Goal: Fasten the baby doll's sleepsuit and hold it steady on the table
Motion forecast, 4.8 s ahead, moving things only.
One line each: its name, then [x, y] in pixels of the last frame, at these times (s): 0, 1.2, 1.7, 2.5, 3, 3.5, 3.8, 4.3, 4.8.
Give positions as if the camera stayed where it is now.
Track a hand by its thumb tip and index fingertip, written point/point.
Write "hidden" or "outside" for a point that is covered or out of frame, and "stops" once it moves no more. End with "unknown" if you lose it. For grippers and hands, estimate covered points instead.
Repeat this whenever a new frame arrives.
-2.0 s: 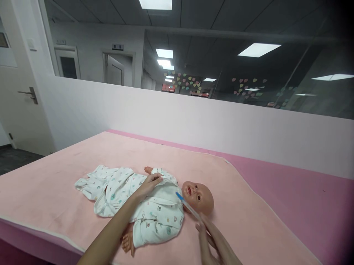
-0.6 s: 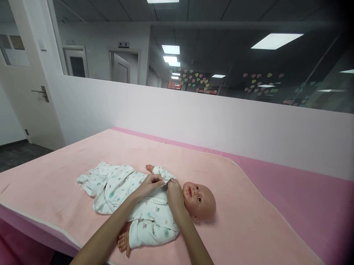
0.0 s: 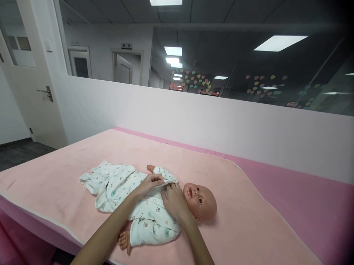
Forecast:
left hand: [166, 181]/[166, 183] [166, 182]/[167, 182] [167, 181]/[167, 183] [167, 186]/[168, 187] [166, 181]/[167, 182] [165, 179]/[166, 179] [166, 179]/[167, 180] [173, 188]/[174, 190] [172, 175]/[167, 175]

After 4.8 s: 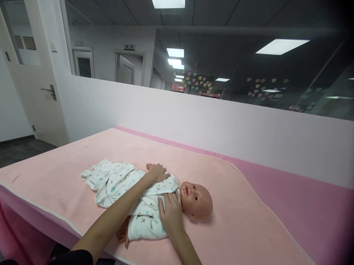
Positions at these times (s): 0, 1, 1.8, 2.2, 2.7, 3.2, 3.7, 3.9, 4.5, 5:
left hand: [171, 174]/[166, 174] [169, 180]/[164, 176] [163, 172]/[163, 173] stops
right hand: [162, 198]/[160, 196] [209, 179]/[205, 181] [201, 186]/[196, 189] [200, 186]/[194, 186] [201, 186]/[195, 185] [201, 186]/[193, 188] [201, 186]/[194, 184] stops

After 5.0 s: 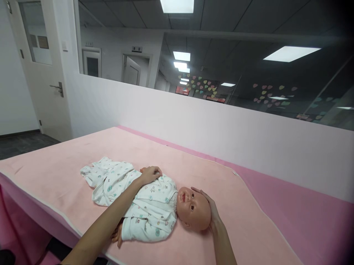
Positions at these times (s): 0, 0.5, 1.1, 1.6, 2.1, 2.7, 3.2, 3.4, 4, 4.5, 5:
right hand: [199, 190]/[192, 188] [199, 190]/[192, 188] [200, 189]/[193, 192] [204, 188]/[201, 182] [201, 189]/[194, 189] [202, 189]/[195, 187] [205, 190]/[200, 190] [203, 190]/[199, 193] [202, 189]/[197, 187] stops

